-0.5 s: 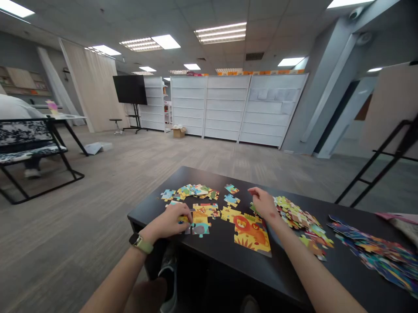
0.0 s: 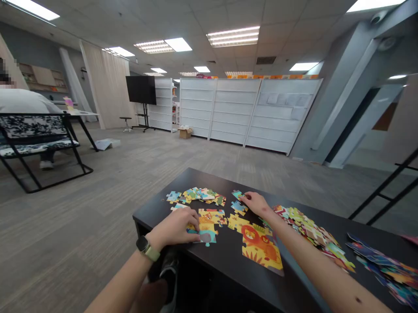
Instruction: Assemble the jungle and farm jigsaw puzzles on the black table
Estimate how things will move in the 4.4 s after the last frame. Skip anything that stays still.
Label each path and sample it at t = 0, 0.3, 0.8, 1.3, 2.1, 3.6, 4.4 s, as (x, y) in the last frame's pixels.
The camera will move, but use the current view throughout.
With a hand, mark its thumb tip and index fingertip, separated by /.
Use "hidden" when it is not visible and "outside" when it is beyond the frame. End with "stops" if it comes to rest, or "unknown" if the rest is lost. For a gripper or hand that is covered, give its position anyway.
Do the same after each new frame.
teal and orange corner puzzle piece: (238, 195) (239, 195) (246, 205) (222, 221) (190, 236) stops
left hand: (202, 240)/(200, 235) (199, 236)/(198, 229) (175, 216)/(179, 206) (218, 226)/(212, 214) (186, 227)/(189, 225) (197, 237)/(196, 228) (197, 232)/(197, 217)
right hand: (243, 197)/(244, 200) (237, 198)/(242, 198) (249, 205)/(248, 197) (224, 227)/(225, 208) (217, 238)/(209, 222) (224, 242)/(216, 227) (224, 242)/(215, 226)

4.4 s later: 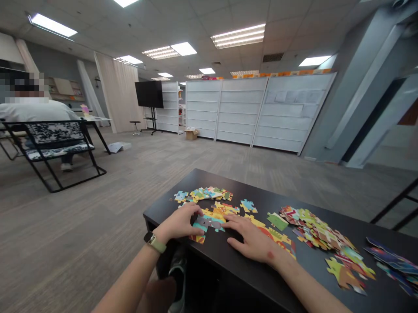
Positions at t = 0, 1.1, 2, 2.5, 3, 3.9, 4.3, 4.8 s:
teal and orange corner puzzle piece: (199, 233) (201, 234) (204, 246) stops
yellow puzzle piece with dark figure: hidden hidden hidden hidden (189, 199) (221, 205) (229, 213) (231, 214)
left hand: (203, 231)/(203, 216) (204, 230)/(208, 227) (179, 199)/(183, 195) (182, 199)/(184, 191) (195, 205)/(190, 198) (216, 211)/(210, 211) (217, 221)/(219, 210) (221, 236)/(223, 229)
right hand: (230, 241)/(221, 226) (230, 242)/(221, 226) (231, 242)/(222, 229) (232, 241)/(225, 233) (230, 235)/(223, 230) (229, 224)/(227, 206) (242, 232)/(235, 225) (240, 231)/(235, 228)

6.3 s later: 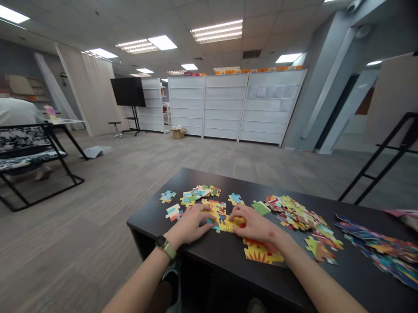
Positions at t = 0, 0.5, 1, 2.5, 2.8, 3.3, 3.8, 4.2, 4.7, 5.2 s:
assembled lion puzzle section: (259, 246) (268, 252) (278, 253) stops
blue and yellow puzzle piece: (236, 199) (236, 199) (236, 199) (243, 211) stops
green and cream puzzle piece: (261, 208) (261, 208) (261, 208) (261, 208) (261, 208) (268, 208) (269, 211) (267, 210) (269, 213) (256, 208)
left hand: (213, 225)/(217, 221) (217, 227)/(222, 223) (213, 211)/(218, 211) (236, 236)/(238, 222) (250, 236)/(247, 220) (247, 235)/(246, 221) (248, 236)/(245, 220) (248, 236)/(245, 220) (244, 237)/(241, 222) (244, 233)/(241, 222)
right hand: (236, 229)/(230, 224) (238, 229)/(235, 226) (244, 205)/(237, 198) (249, 212)/(243, 208) (263, 195)/(255, 192) (267, 212)/(259, 205) (264, 216)/(262, 204) (270, 216)/(263, 202) (275, 219)/(265, 207) (260, 206)/(257, 200)

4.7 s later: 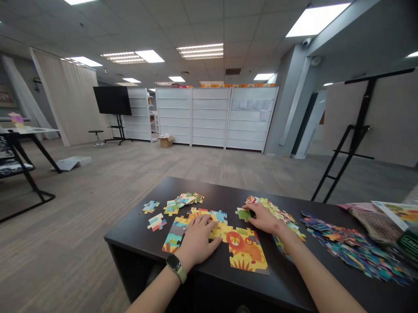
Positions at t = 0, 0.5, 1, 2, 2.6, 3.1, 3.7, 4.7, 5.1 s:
green and cream puzzle piece: (244, 214) (231, 210) (230, 216) (238, 221) (236, 222) (246, 215) (244, 216) (235, 215) (235, 215)
right hand: (251, 219)/(242, 210) (235, 208)/(233, 203) (234, 210)/(232, 207) (239, 219)/(238, 218) (237, 221)/(237, 218) (250, 213)/(247, 208) (245, 210)/(240, 207) (247, 202)/(241, 197) (260, 216)/(255, 215)

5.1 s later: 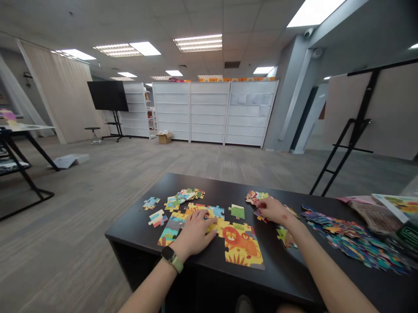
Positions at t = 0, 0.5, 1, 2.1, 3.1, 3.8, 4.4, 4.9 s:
blue and cream puzzle piece: hidden hidden (179, 199) (186, 199) (229, 208) (216, 205) stops
left hand: (216, 231)/(218, 220) (215, 231)/(218, 221) (216, 230)/(218, 220) (188, 204)/(189, 194) (233, 236)/(221, 204) (212, 221)/(212, 216) (192, 210)/(193, 211) (166, 195)/(166, 190)
right hand: (262, 210)/(257, 210) (256, 213)/(256, 212) (246, 205)/(242, 203) (247, 206)/(238, 199) (233, 208)/(231, 204) (220, 203)/(220, 199) (225, 195)/(221, 197) (224, 196)/(221, 198)

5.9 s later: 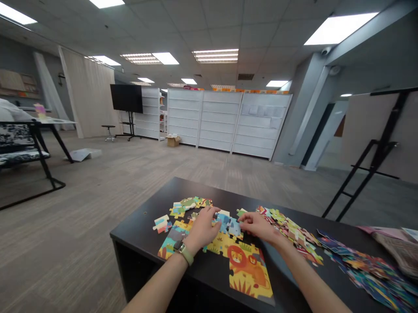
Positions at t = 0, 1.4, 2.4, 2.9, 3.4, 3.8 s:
green and cream puzzle piece: (242, 213) (245, 216) (251, 231) (250, 231) (252, 233) (253, 236)
left hand: (220, 222)/(222, 213) (230, 249)/(233, 231) stops
right hand: (236, 226)/(237, 225) (249, 220)/(244, 218) (251, 227)/(245, 222) (250, 228)/(244, 219) (252, 233)/(253, 227) (255, 236)/(254, 230)

